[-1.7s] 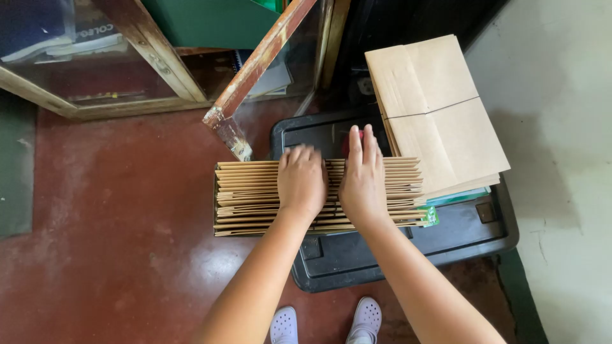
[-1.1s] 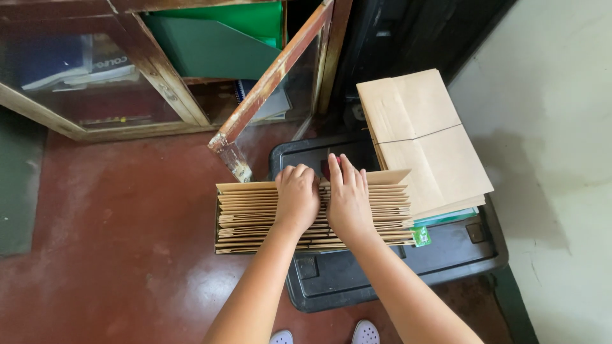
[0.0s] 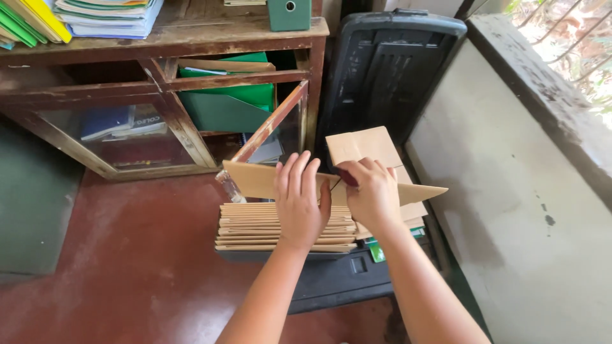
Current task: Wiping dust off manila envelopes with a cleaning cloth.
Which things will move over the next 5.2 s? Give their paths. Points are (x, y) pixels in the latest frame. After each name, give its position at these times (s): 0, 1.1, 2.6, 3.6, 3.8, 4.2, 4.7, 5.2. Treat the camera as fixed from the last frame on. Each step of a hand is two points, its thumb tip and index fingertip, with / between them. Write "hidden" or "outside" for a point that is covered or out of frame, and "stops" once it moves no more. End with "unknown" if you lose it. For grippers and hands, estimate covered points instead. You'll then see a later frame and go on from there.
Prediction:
manila envelope with black elastic cord: (333, 189) (329, 222) (339, 212) (337, 212) (341, 213) (354, 209) (354, 203) (342, 199)
maroon and black cleaning cloth: (348, 177) (390, 180) (263, 181) (318, 165) (376, 159) (320, 172) (276, 198) (270, 211)
left hand: (327, 179)/(318, 159) (312, 167)/(303, 171) (271, 179)/(271, 166) (272, 179)/(270, 169) (275, 180)/(272, 170) (285, 181)/(280, 172) (258, 160)/(277, 166) (249, 154)/(261, 165)
right hand: (346, 187)/(337, 168) (378, 176)/(411, 155) (252, 197)/(275, 159) (309, 182)/(316, 152) (367, 166)/(372, 145) (316, 183)/(315, 156) (274, 214)/(272, 183) (269, 225)/(262, 195)

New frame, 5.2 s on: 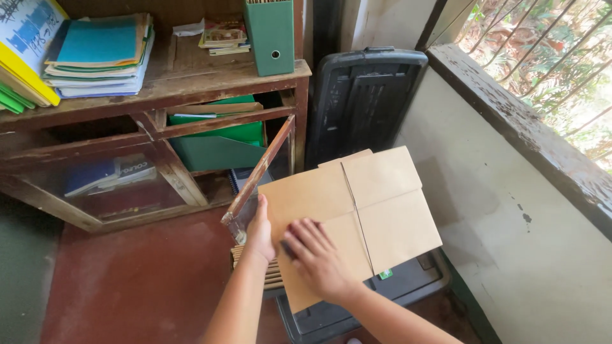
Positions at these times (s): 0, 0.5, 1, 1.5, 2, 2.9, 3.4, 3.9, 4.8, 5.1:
manila envelope with black elastic cord: (352, 225) (337, 218) (332, 214) (344, 194) (356, 214) (358, 213) (349, 215) (336, 205) (330, 215) (326, 200)
maroon and black cleaning cloth: (292, 247) (300, 216) (393, 168) (357, 184) (366, 151) (305, 205) (382, 170) (356, 194) (379, 171) (315, 183)
left hand: (262, 195)/(270, 203) (265, 196)/(257, 199) (261, 203)/(256, 200) (280, 192)/(276, 192) (285, 193)/(290, 201) (279, 190)/(286, 200) (275, 191)/(277, 200) (264, 196)/(267, 205) (260, 199)/(266, 206) (284, 194)/(288, 204)
right hand: (291, 260)/(283, 233) (295, 229)/(289, 208) (394, 170)/(395, 152) (356, 193)/(354, 172) (356, 160)/(364, 139) (294, 230)/(280, 210) (382, 178)/(381, 156) (357, 211)/(349, 193) (374, 177)/(379, 162) (317, 188)/(316, 167)

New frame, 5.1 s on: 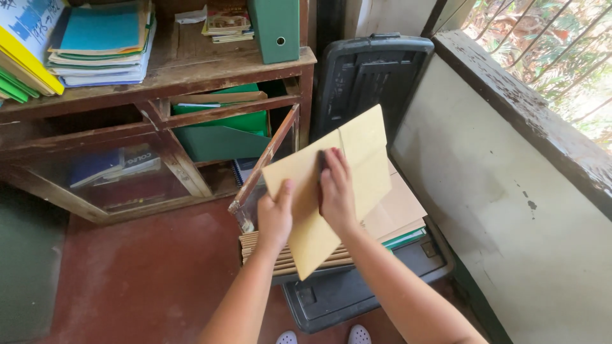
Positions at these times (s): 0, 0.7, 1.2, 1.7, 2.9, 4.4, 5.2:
manila envelope with black elastic cord: (335, 186) (317, 192) (323, 205) (317, 221) (313, 211) (341, 195) (385, 209)
maroon and black cleaning cloth: (324, 170) (362, 179) (360, 186) (372, 163) (334, 218) (429, 168) (325, 163)
left hand: (293, 181)/(296, 192) (348, 211)/(344, 185) (328, 190)/(325, 161) (318, 179)/(307, 181) (274, 156)/(274, 166) (251, 167)/(249, 172) (282, 185)/(288, 189)
right hand: (326, 174)/(325, 153) (351, 185)/(356, 172) (353, 199)/(347, 185) (358, 170)/(368, 146) (335, 240)/(332, 211) (420, 166)/(436, 151) (328, 181)/(333, 143)

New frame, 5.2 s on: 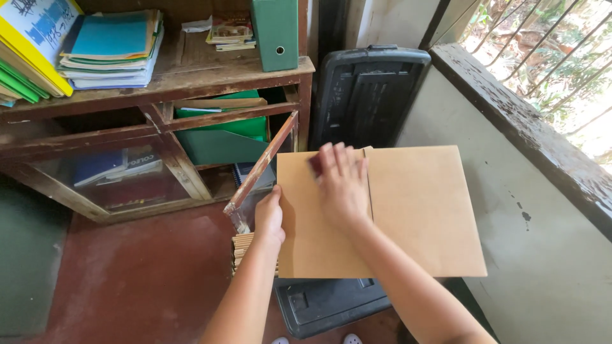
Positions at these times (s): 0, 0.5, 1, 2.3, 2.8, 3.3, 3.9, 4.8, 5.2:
manila envelope with black elastic cord: (378, 212) (351, 169) (363, 182) (364, 211) (345, 197) (351, 205) (351, 186) (340, 176) (342, 206)
maroon and black cleaning cloth: (319, 165) (322, 181) (323, 190) (293, 204) (322, 216) (331, 196) (295, 215) (359, 165) (356, 170)
left hand: (277, 186)/(284, 190) (260, 178)/(262, 184) (272, 178)/(273, 182) (277, 186)/(280, 188) (257, 192)/(262, 192) (264, 190)/(264, 194) (261, 187)/(262, 189) (260, 180)/(263, 180) (277, 179)/(281, 184)
right hand: (322, 182)/(328, 146) (321, 199)/(318, 169) (322, 207)/(318, 176) (291, 229)/(282, 202) (320, 225)/(314, 215) (334, 211)/(325, 191) (296, 233)/(283, 206) (352, 169)/(368, 150) (353, 166)/(371, 140)

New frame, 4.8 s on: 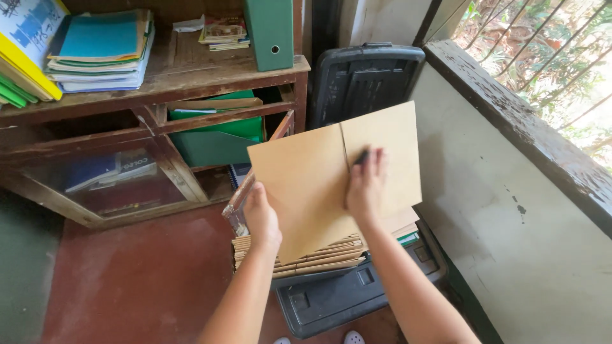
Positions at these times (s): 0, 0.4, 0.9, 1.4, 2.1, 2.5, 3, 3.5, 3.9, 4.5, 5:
manila envelope with black elastic cord: (342, 176) (345, 206) (340, 196) (338, 173) (364, 187) (362, 189) (361, 176) (386, 175) (395, 184) (374, 191) (363, 194)
maroon and black cleaning cloth: (361, 164) (357, 169) (359, 196) (344, 196) (383, 184) (398, 186) (398, 175) (423, 171) (435, 182) (407, 191) (389, 195)
left hand: (262, 181)/(264, 182) (280, 180)/(283, 185) (314, 187)/(306, 167) (348, 183)/(336, 167) (319, 193)/(312, 184) (328, 188)/(314, 179) (344, 187)/(318, 166) (389, 189)/(368, 173) (403, 198)/(378, 184) (378, 202)/(358, 193) (370, 197)/(349, 188)
right hand: (354, 168)/(369, 149) (354, 165)/(372, 138) (354, 194)/(362, 182) (335, 190)/(337, 185) (380, 173)/(393, 167) (394, 175)/(405, 166) (393, 162)/(407, 154) (416, 165)/(426, 152) (430, 176)/(434, 164) (402, 187)/(404, 175) (384, 194)/(386, 179)

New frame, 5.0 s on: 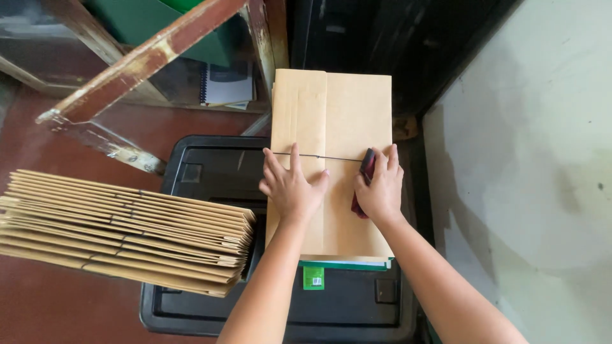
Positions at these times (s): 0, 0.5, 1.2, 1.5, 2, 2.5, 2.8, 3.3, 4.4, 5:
maroon and black cleaning cloth: (364, 182) (365, 171) (362, 159) (337, 171) (228, 199) (134, 214) (121, 207) (127, 223) (138, 206) (164, 207)
manila envelope with black elastic cord: hidden hidden hidden hidden hidden hidden hidden (125, 188) (125, 188) (142, 189)
left hand: (326, 174)/(296, 146) (330, 172)/(300, 144) (337, 179)/(319, 146) (316, 195)/(292, 150) (163, 230)/(124, 170) (85, 233)/(38, 166) (75, 225)/(34, 159) (83, 222)/(72, 172) (149, 194)/(144, 193) (148, 196)/(157, 197)
right hand: (356, 178)/(373, 151) (360, 171)/(376, 139) (356, 179)/(359, 140) (341, 200)/(336, 149) (232, 241)/(216, 168) (147, 259)/(109, 180) (128, 254)/(86, 174) (126, 264)/(116, 193) (135, 250)/(146, 188) (153, 247)/(165, 189)

